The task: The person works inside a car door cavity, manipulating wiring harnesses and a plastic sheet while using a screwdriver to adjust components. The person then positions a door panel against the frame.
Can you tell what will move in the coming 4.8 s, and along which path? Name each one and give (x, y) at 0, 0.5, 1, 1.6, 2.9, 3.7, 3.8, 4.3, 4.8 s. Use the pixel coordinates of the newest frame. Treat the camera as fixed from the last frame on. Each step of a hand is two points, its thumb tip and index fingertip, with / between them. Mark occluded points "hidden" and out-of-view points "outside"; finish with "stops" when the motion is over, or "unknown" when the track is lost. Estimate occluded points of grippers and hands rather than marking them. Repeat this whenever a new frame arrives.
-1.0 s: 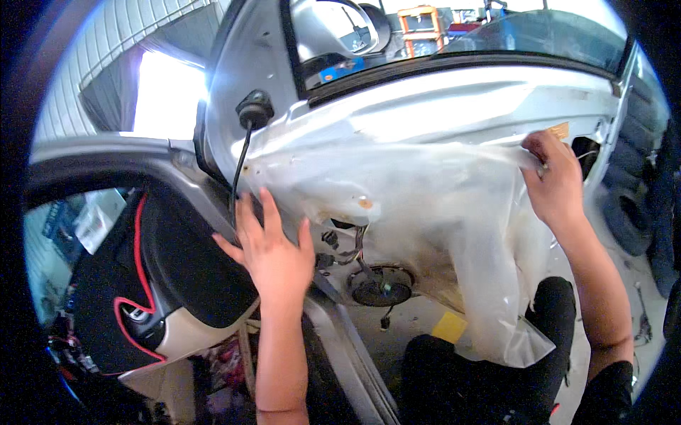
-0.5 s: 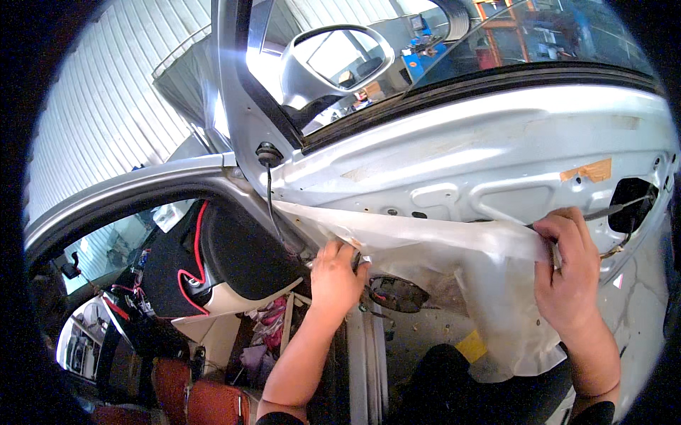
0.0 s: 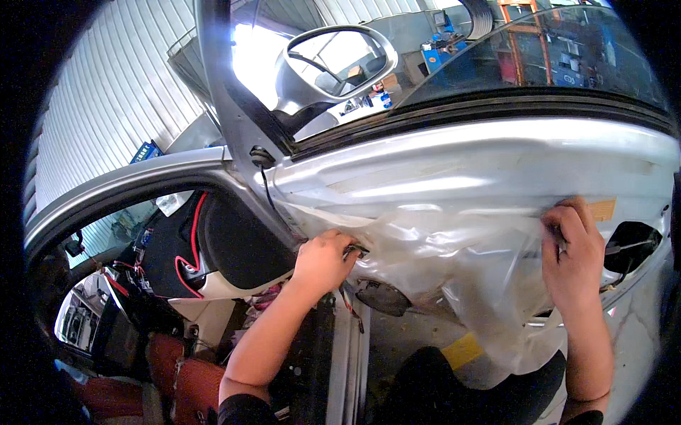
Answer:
translucent plastic sheet: (458, 266) (443, 281) (409, 257) (381, 248) (428, 341) (452, 345) (455, 344) (481, 331) (478, 317)
black sleeved door latch cable: (617, 249) (617, 249) hidden hidden (579, 248) (554, 261) stops
wiring harness with connectors: (349, 260) (352, 275) stops
left hand: (350, 254)/(349, 246) (306, 239)/(307, 214) (275, 201)/(272, 201) (278, 197)/(269, 192) (441, 362)/(441, 343) (496, 395)/(504, 372) (498, 395)/(505, 372) (512, 376)/(521, 344) (540, 356)/(547, 327)
right hand: (552, 235)/(551, 223) (550, 235)/(552, 226) (535, 213)/(533, 203) (560, 182)/(570, 181) (525, 292)/(531, 257) (515, 410)/(519, 376) (515, 409)/(521, 374) (555, 367)/(542, 361) (548, 325)/(555, 296)

